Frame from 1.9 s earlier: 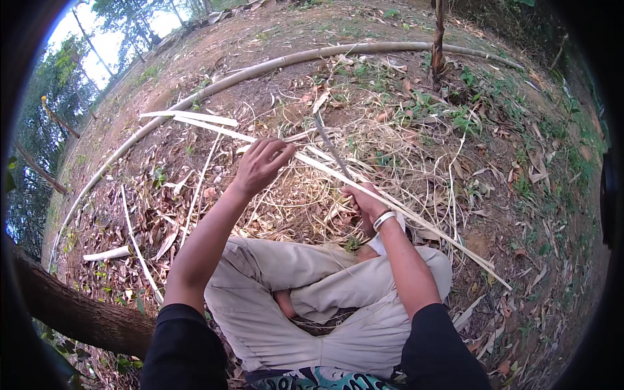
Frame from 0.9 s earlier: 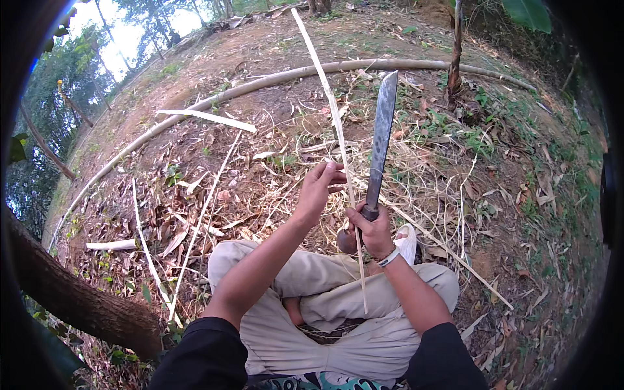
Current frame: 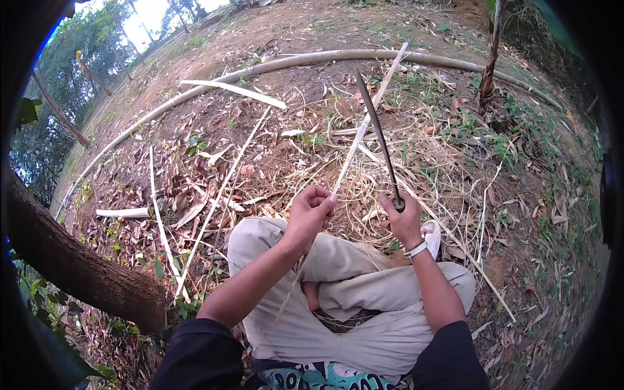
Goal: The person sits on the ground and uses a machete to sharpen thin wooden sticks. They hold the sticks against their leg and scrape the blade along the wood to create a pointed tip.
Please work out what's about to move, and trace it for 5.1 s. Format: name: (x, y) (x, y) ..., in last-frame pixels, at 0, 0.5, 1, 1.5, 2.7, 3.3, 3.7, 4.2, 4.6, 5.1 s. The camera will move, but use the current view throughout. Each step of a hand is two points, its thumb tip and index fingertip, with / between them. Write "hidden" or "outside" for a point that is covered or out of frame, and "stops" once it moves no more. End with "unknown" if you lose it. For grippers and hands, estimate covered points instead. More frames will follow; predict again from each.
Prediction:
machete with curved wooden handle: (384, 151) (245, 241) (239, 244) (244, 271) (278, 243) (324, 194) (319, 185) (267, 267) (297, 234) (298, 206)
thin bamboo stick: (341, 178) (272, 226) (268, 232) (263, 248) (307, 223) (285, 217) (314, 203) (298, 233) (281, 251) (276, 237)
left hand: (335, 198)/(332, 200) (264, 250)/(267, 256) (260, 271)/(264, 279) (251, 279)/(254, 290) (281, 266)/(277, 269) (240, 242)/(247, 228) (282, 219)/(281, 231) (268, 281)/(271, 286) (256, 304)/(264, 313) (259, 287)/(265, 298)
right hand: (381, 196)/(391, 210) (281, 256)/(300, 247) (272, 259)/(301, 255) (275, 274)/(302, 260) (316, 236)/(343, 231) (344, 205)/(356, 231) (335, 212)/(346, 221) (295, 280)/(323, 266) (327, 251)/(354, 240) (328, 236)/(343, 244)

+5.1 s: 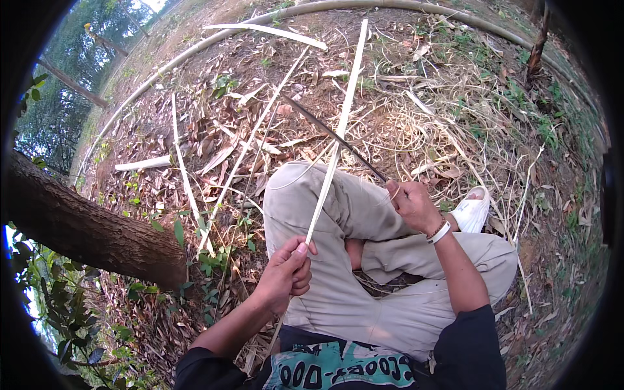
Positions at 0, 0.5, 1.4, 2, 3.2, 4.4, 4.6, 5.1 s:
machete with curved wooden handle: (353, 151) (322, 209) (400, 126) (477, 145) (440, 149) (440, 149) (440, 149) (428, 141)
thin bamboo stick: (327, 185) (348, 183) (350, 130) (275, 72) (360, 117) (282, 67) (313, 79) (273, 180)
flat bamboo strip offcut: hidden hidden hidden hidden hidden (568, 142) (549, 141) (517, 181)
left hand: (302, 244)/(308, 257) (326, 214)/(327, 229) (307, 168)/(309, 175) (236, 121)/(237, 130) (348, 121)/(335, 126) (348, 61)/(327, 70) (315, 83)/(314, 81) (272, 178)/(284, 170)
right hand: (384, 189)/(396, 199) (359, 222)/(387, 213) (410, 171)/(418, 184) (456, 159)/(457, 170) (406, 101)/(415, 111) (467, 88)/(480, 97) (470, 108)/(479, 112) (411, 168)/(425, 165)

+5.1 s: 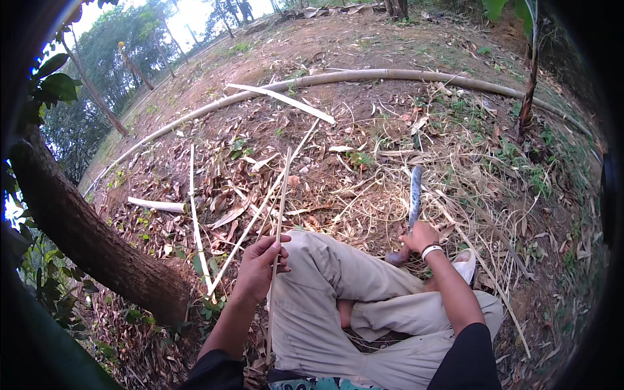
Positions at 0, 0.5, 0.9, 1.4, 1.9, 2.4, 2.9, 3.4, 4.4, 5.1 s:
machete with curved wooden handle: (413, 213) (427, 202) (484, 173) (365, 188) (348, 188) (423, 207) (388, 233) (385, 230) (414, 182) (280, 270)
thin bamboo stick: (277, 244) (283, 242) (279, 260) (298, 262) (298, 262) (307, 257) (301, 255) (295, 257) (292, 259) (297, 263)
left hand: (276, 242)/(286, 236) (278, 262)/(287, 255) (276, 278)/(284, 272) (289, 286)/(298, 287) (288, 281)/(298, 287) (298, 280)/(302, 284) (294, 281)/(297, 286) (288, 281)/(293, 284) (286, 282)/(295, 287) (290, 279)/(294, 288)
right hand: (402, 237)/(416, 233) (423, 221)/(422, 221) (479, 185)/(470, 177) (381, 222)/(386, 236) (394, 205)/(375, 205) (422, 221)/(451, 183) (436, 194)/(426, 187) (397, 244)/(409, 229) (416, 210)/(415, 219) (308, 282)/(337, 278)

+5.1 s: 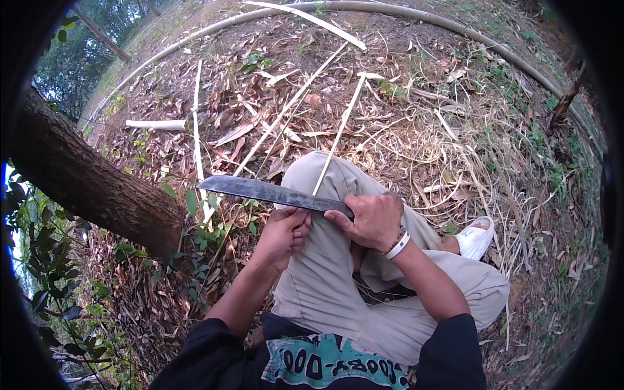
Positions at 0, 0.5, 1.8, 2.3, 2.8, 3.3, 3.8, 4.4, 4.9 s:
machete with curved wooden handle: (297, 200) (293, 210) (397, 181) (472, 113) (297, 202) (292, 198) (292, 191) (301, 186) (293, 200)
thin bamboo stick: (315, 192) (309, 198) (302, 244) (280, 185) (315, 191) (304, 202) (266, 257) (306, 191) (307, 194)
left hand: (304, 211)/(307, 223) (296, 218)/(296, 233) (244, 307)/(241, 323) (261, 241)/(269, 250) (306, 208)/(311, 219) (289, 233)/(289, 250) (224, 325)/(224, 339) (295, 203)/(291, 219) (293, 217)/(291, 235)
right hand: (326, 217)/(358, 216) (323, 225)/(354, 217) (418, 190)/(436, 183) (466, 152)/(459, 171) (324, 219)/(352, 213) (320, 213)/(352, 212) (325, 203)/(356, 208) (331, 208)/(355, 215) (323, 219)/(354, 219)

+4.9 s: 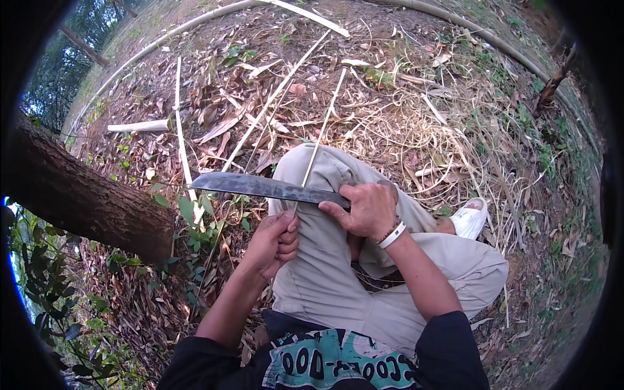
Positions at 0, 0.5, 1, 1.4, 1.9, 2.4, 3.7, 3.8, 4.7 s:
machete with curved wooden handle: (291, 192) (297, 160) (326, 131) (297, 184) (291, 183) (324, 129) (324, 132) (322, 137) (294, 181)
thin bamboo stick: (303, 185) (272, 251) (299, 188) (310, 179) (270, 250) (283, 203) (275, 223) (286, 208) (279, 246)
left hand: (290, 210)/(290, 228) (237, 311)/(238, 326) (284, 233)/(293, 248) (298, 214)/(302, 227) (250, 311)/(253, 317) (264, 256)/(267, 257) (263, 279)/(267, 282) (271, 265)/(274, 272) (248, 298)/(249, 312)
right hand: (320, 209)/(351, 207) (329, 181)/(355, 190) (358, 179)/(370, 197) (324, 205)/(355, 206) (324, 200)/(356, 204) (354, 178)/(367, 192) (355, 175)/(368, 189) (352, 180)/(367, 192) (328, 204)/(357, 202)

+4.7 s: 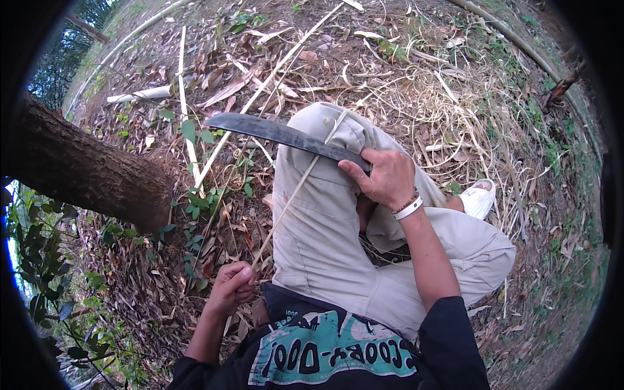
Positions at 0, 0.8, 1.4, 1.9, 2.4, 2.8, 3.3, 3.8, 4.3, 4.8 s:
machete with curved wooden handle: (304, 142) (303, 140) (300, 169) (296, 152) (399, 89) (467, 108) (511, 144) (508, 155) (490, 161) (486, 159)
thin bamboo stick: (284, 213) (320, 138) (308, 162) (270, 234) (332, 231) (361, 199) (375, 164) (359, 131) (367, 76) (344, 117)
left hand: (248, 268)/(249, 283) (300, 176)/(308, 193) (283, 218)/(282, 230) (240, 305)/(242, 312) (256, 297)/(254, 309) (263, 254)/(259, 275) (229, 198)/(230, 189) (213, 150)/(196, 142) (224, 137)/(213, 148) (190, 122)/(175, 114)
right hand: (340, 167)/(369, 169) (340, 168)/(367, 176) (326, 187)/(360, 184) (333, 168)/(367, 176) (392, 137)/(390, 150) (440, 140)/(439, 142) (492, 136)/(490, 136) (497, 139)/(494, 139) (482, 138)/(477, 142) (476, 142)/(475, 142)

